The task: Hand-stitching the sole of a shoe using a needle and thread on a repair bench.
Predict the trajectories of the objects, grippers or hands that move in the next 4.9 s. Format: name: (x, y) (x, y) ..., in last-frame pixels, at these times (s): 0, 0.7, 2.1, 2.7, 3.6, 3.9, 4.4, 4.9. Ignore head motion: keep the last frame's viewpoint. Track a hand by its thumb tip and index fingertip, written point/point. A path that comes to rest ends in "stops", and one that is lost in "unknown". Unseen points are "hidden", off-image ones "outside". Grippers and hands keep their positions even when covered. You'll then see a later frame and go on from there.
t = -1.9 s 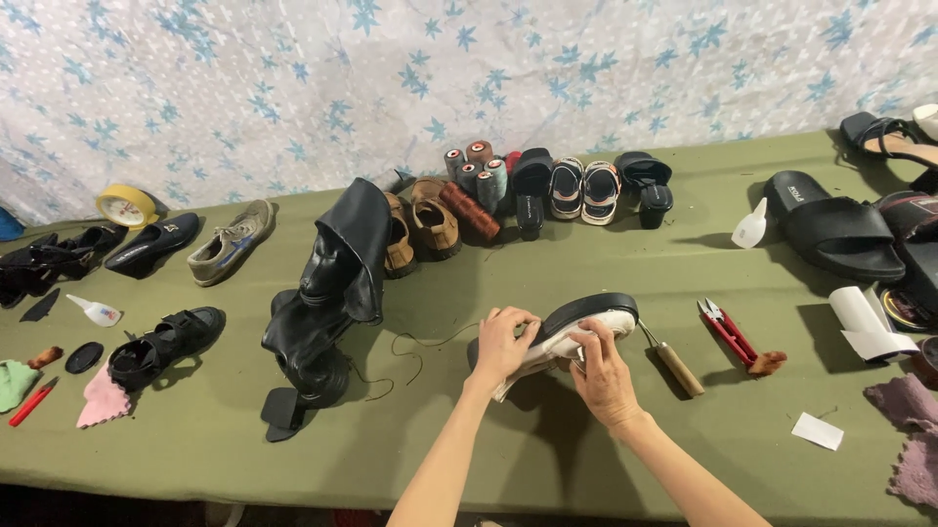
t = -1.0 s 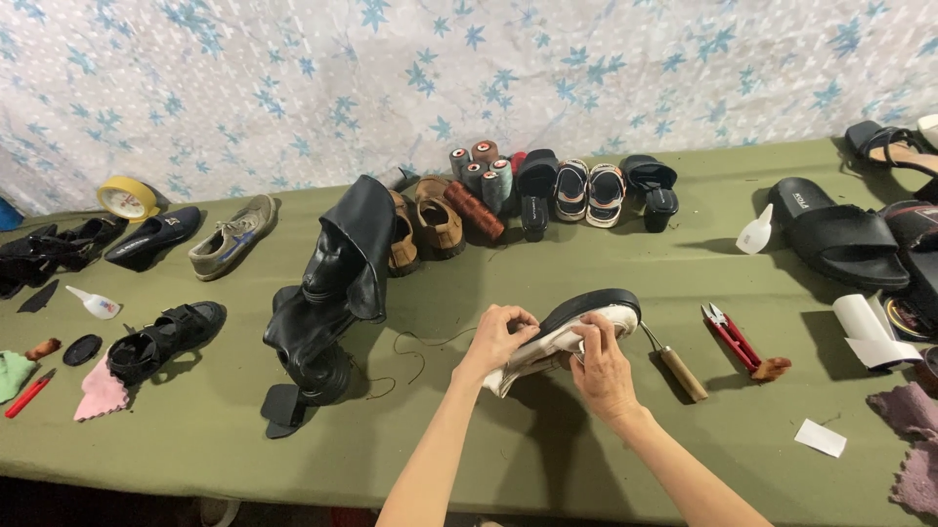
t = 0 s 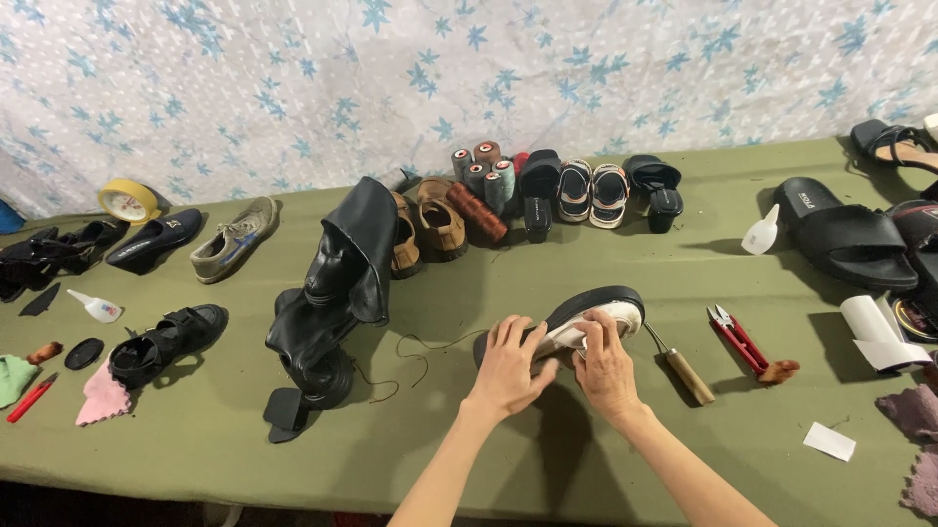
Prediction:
wooden-handled stitching awl: (683, 369) (683, 369) (660, 330) (580, 331) (583, 320) (579, 324) stops
left hand: (553, 363)/(545, 328) (534, 350)/(544, 329) (539, 328)/(544, 314) stops
right hand: (577, 353)/(579, 331) (585, 360)/(578, 329) (662, 341)/(664, 338) (586, 343)/(584, 328) (584, 334)/(595, 334) (594, 338)/(599, 342) (595, 341)/(597, 346) (586, 334)/(593, 342)

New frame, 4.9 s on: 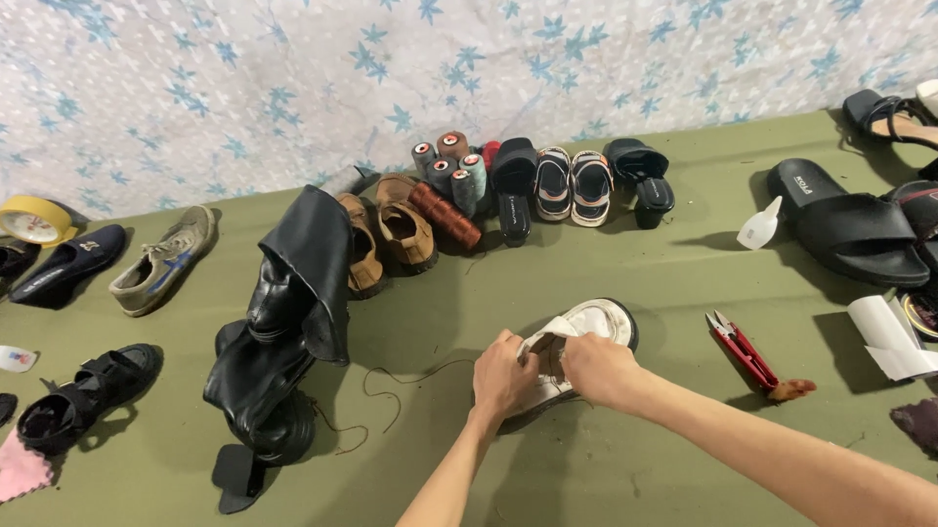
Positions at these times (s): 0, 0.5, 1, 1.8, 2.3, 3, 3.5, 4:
right hand: (576, 364)/(584, 373) (579, 358)/(584, 367) (577, 362)/(590, 367) (586, 368)/(594, 372) (579, 362)/(584, 370) (572, 343)/(586, 358) (591, 363)/(589, 382) (604, 387)/(585, 371)

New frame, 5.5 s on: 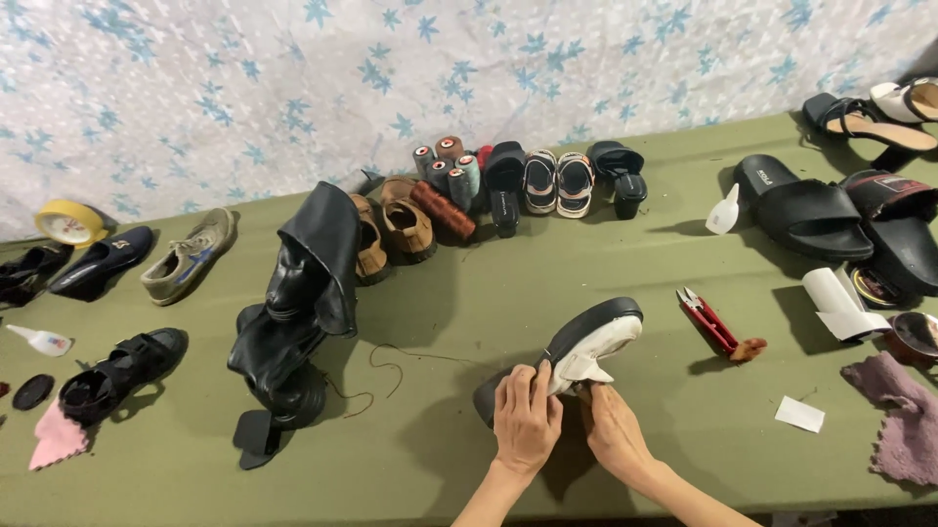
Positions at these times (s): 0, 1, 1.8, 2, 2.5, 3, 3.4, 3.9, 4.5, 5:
white shoe with black sole: (566, 360) (565, 356) (535, 315) (531, 312) (529, 315) (535, 319) (531, 321) stops
wooden-handled stitching awl: (585, 388) (593, 386) (551, 350) stops
brown stitching thread: (375, 365) (375, 365) (375, 365) (375, 365) (375, 365) (380, 367) (379, 368) (378, 368) (489, 310) (502, 309)
left hand: (545, 391)/(544, 365) (549, 387)/(549, 363) (507, 343)/(515, 318) (510, 335)/(510, 315) (503, 314)/(509, 320) (504, 312)/(503, 315) (503, 313)/(502, 317) (506, 309)/(505, 311) (511, 300)/(507, 302) (501, 302)/(498, 306)
right hand: (599, 411)/(589, 405) (599, 401)/(592, 388) (553, 364)/(551, 334) (547, 366)/(551, 344) (544, 362)/(555, 349) (544, 362)/(551, 349) (546, 364)/(550, 351) (544, 365)/(550, 350) (541, 365)/(547, 340) (541, 363)/(548, 350)

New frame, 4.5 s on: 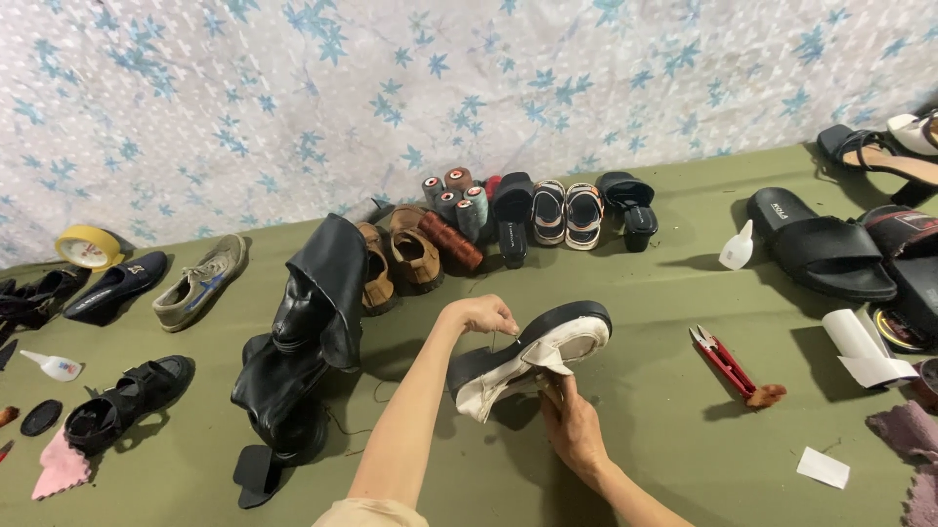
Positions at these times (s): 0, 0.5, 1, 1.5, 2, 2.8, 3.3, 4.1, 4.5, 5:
brown stitching thread: (494, 340) (508, 340) (384, 399) (393, 402) (382, 400) stops
left hand: (516, 332)/(512, 333) (507, 334)/(503, 338) (516, 325)/(510, 332) (459, 323)/(456, 327) (506, 341)/(507, 328) (511, 342)/(509, 348) (508, 337)/(505, 344) (503, 335)/(502, 345) (506, 343)/(503, 352) (508, 341)/(503, 351)
right hand: (547, 400)/(554, 374) (547, 398)/(555, 384) (561, 397)/(566, 382) (554, 401)/(556, 378) (551, 401)/(557, 377) (555, 393)/(557, 388) (557, 396)/(564, 386) (555, 388)/(554, 378) (553, 390)/(552, 379) (554, 392)/(553, 394)

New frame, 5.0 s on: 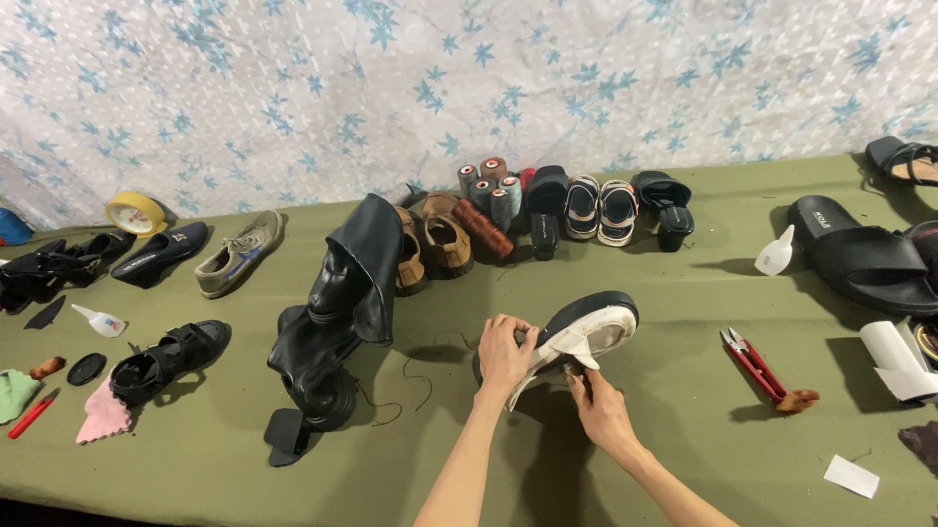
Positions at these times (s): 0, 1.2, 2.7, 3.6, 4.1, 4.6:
left hand: (533, 328)/(528, 337) (520, 311)/(514, 334) (536, 328)/(537, 331) (531, 326)/(531, 330) (519, 330)/(533, 333) (527, 329)/(537, 332)
right hand: (577, 380)/(574, 383) (574, 386)/(587, 400) stops

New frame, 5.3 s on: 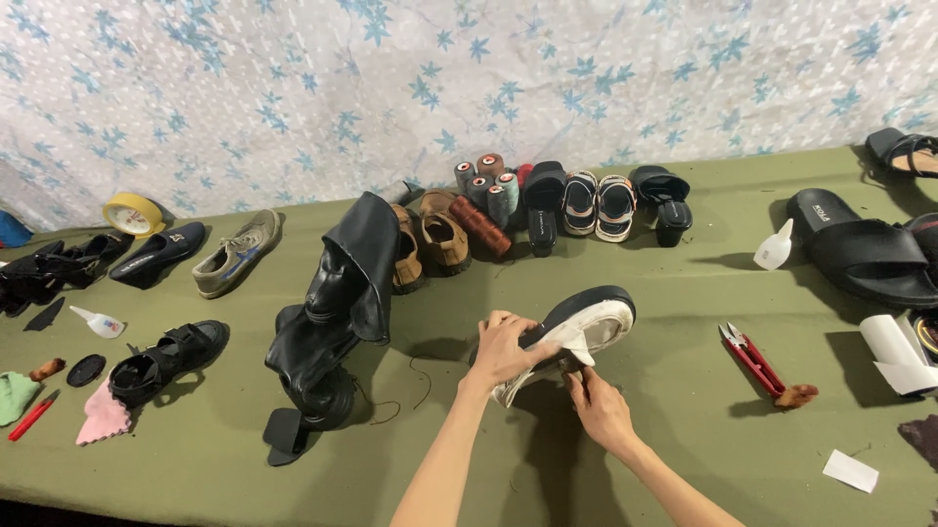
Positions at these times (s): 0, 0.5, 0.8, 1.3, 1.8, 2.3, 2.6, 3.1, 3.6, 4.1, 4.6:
left hand: (558, 346)/(538, 331) (543, 362)/(534, 329) (538, 355)/(534, 330) (533, 353)/(530, 339) stops

